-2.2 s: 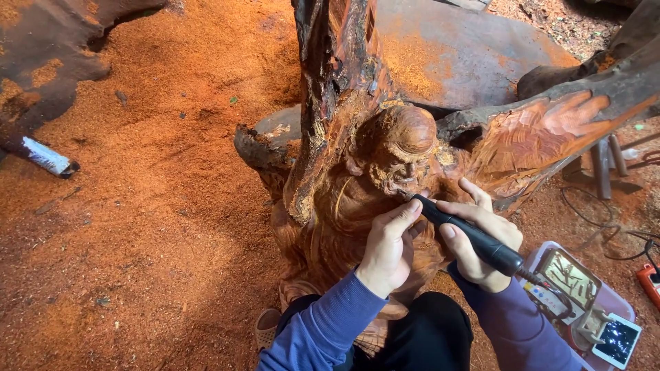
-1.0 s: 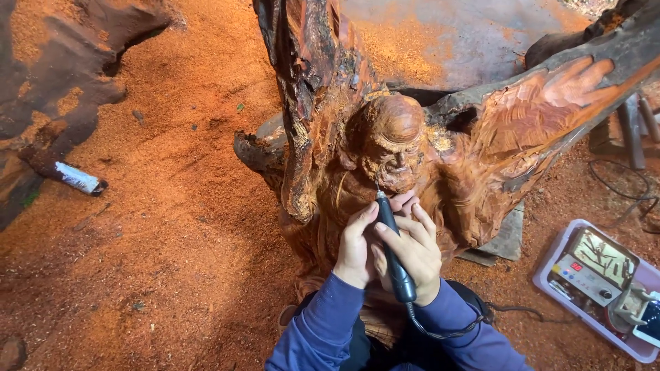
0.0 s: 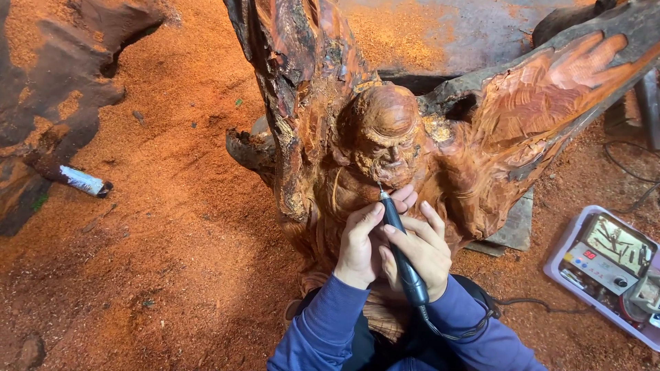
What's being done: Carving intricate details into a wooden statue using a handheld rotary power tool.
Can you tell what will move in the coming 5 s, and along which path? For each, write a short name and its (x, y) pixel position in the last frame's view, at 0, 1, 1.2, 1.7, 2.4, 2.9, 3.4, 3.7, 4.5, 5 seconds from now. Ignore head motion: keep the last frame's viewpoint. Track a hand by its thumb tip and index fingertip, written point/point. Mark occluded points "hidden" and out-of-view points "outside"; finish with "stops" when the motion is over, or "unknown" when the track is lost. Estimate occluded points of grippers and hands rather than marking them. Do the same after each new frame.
black corded rotary carving tool: (400, 250) (478, 260) (491, 222) (479, 211) (481, 203) (479, 205) (484, 203) (475, 212) (469, 216) (481, 211)
left hand: (381, 205)/(404, 207) (436, 226)/(448, 213) (443, 190)/(453, 185) (437, 174)/(445, 165) (433, 176)/(436, 162) (428, 174)/(434, 164) (433, 175)/(437, 162) (426, 180)/(429, 165) (421, 178)/(433, 168) (433, 182)/(435, 167)
right hand: (382, 247)/(383, 227) (455, 257)/(452, 220) (466, 214)/(453, 188) (448, 192)/(441, 175) (443, 183)/(440, 169) (438, 182)/(436, 170) (443, 181)/(442, 170) (437, 189)/(434, 177) (431, 187)/(427, 176) (445, 187)/(439, 177)

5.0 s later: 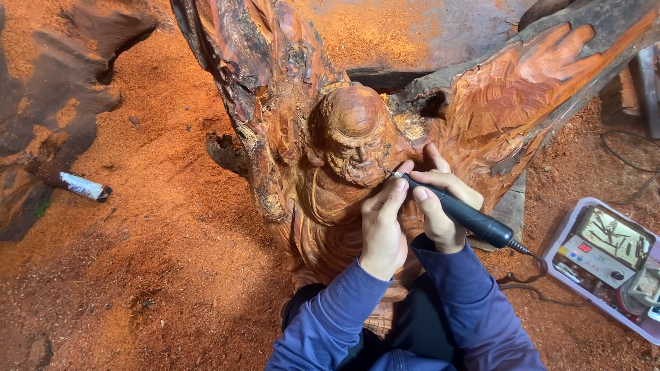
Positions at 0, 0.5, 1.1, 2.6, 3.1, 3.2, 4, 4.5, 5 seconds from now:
black corded rotary carving tool: (456, 209) (457, 202) (465, 196) (471, 175) (471, 186) (471, 188) (472, 187) (471, 215) (413, 239)
left hand: (408, 181)/(412, 165) (407, 177)/(414, 165) (414, 173)/(417, 161) (411, 160)/(424, 162) (421, 164)/(426, 158) (421, 166)/(425, 158) (421, 170)/(426, 162) (424, 180)/(435, 182) (369, 194)/(377, 218)
right hand: (417, 186)/(412, 177) (416, 181)/(412, 171) (425, 179)/(420, 166) (427, 161)/(423, 149) (433, 167)/(428, 155) (434, 172)/(425, 160) (435, 169)/(429, 159) (429, 204)/(424, 181) (371, 211)/(376, 194)

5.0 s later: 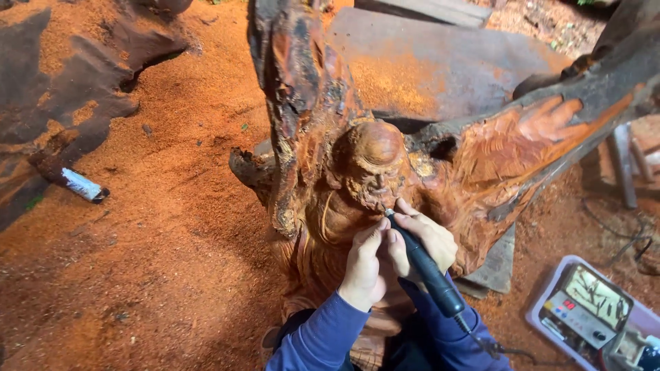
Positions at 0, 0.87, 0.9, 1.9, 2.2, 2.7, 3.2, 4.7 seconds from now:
black corded rotary carving tool: (423, 263) (415, 263) (416, 264) (443, 253) (451, 249) (457, 244) (454, 237) (433, 261)
left hand: (382, 218)/(389, 241) (382, 225)/(388, 236) (384, 225)/(391, 238) (394, 222)/(403, 222) (399, 221)/(410, 220) (401, 222)/(411, 225) (398, 213)/(410, 217) (395, 229)/(406, 235)
right hand: (389, 231)/(393, 216) (386, 230)/(393, 218) (388, 231)/(395, 218) (404, 224)/(407, 214) (410, 223)/(411, 212) (416, 222)/(417, 211) (409, 209)/(410, 204) (401, 237)/(404, 219)

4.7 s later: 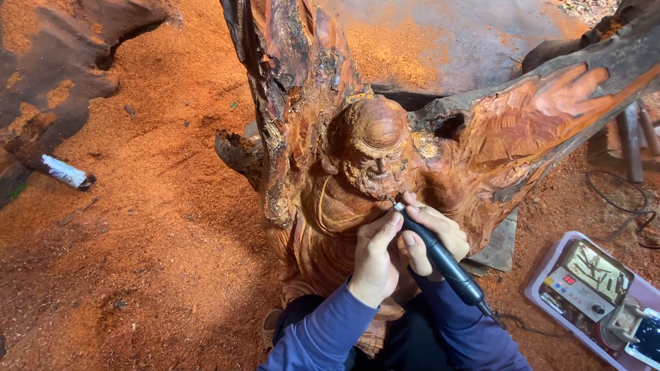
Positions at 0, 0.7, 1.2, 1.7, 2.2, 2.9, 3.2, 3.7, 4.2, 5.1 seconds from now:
black corded rotary carving tool: (438, 256) (437, 277) (428, 226) (463, 275) (451, 283) (487, 220) (475, 181) (467, 178) stops
left hand: (397, 220)/(409, 228) (416, 236)/(435, 230) (389, 188)/(413, 175) (448, 237)/(464, 232) (437, 250)/(457, 248) (455, 207)/(459, 195) (444, 183)/(450, 174) (433, 174)/(445, 165) stops
right hand: (404, 231)/(408, 211) (413, 294)/(429, 260) (409, 234)/(411, 199) (453, 284)/(465, 252) (424, 288)/(439, 260) (540, 235)/(477, 185) (498, 193)/(471, 166) (488, 188)/(462, 164) stops

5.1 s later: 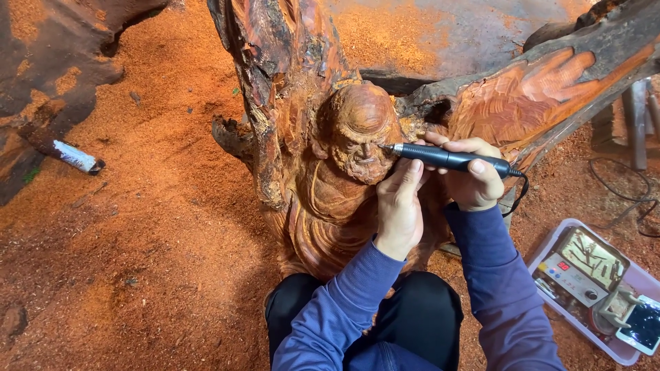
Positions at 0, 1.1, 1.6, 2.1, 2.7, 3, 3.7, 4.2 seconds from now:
black corded rotary carving tool: (453, 160) (455, 142) (454, 137) (454, 133) (454, 129) (453, 128) (462, 164) (408, 221)
left hand: (417, 162)/(427, 152) (436, 169)/(433, 145) (441, 175)/(434, 147) (446, 175)/(433, 140) (445, 173)/(433, 137) (445, 174)/(433, 136) (436, 182)/(440, 161) (381, 198)/(398, 187)
right hand: (476, 170)/(451, 148) (482, 140)/(448, 125) (483, 129)/(448, 118) (485, 116)/(449, 111) (482, 111)/(446, 107) (480, 110)/(444, 106) (492, 170)/(458, 147) (402, 244)/(400, 206)

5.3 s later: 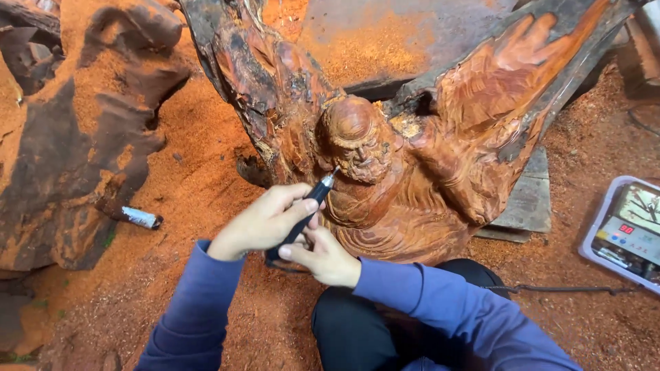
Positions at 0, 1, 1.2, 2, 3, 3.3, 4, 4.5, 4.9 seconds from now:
black corded rotary carving tool: (300, 218) (314, 203) stops
left hand: (313, 204)/(320, 215) (329, 190)/(325, 186) stops
right hand: (286, 253)/(281, 228) (293, 238)/(292, 212) (293, 238)/(292, 212) (297, 238)/(294, 216) (297, 239)/(293, 218) (293, 238)/(293, 215) stops

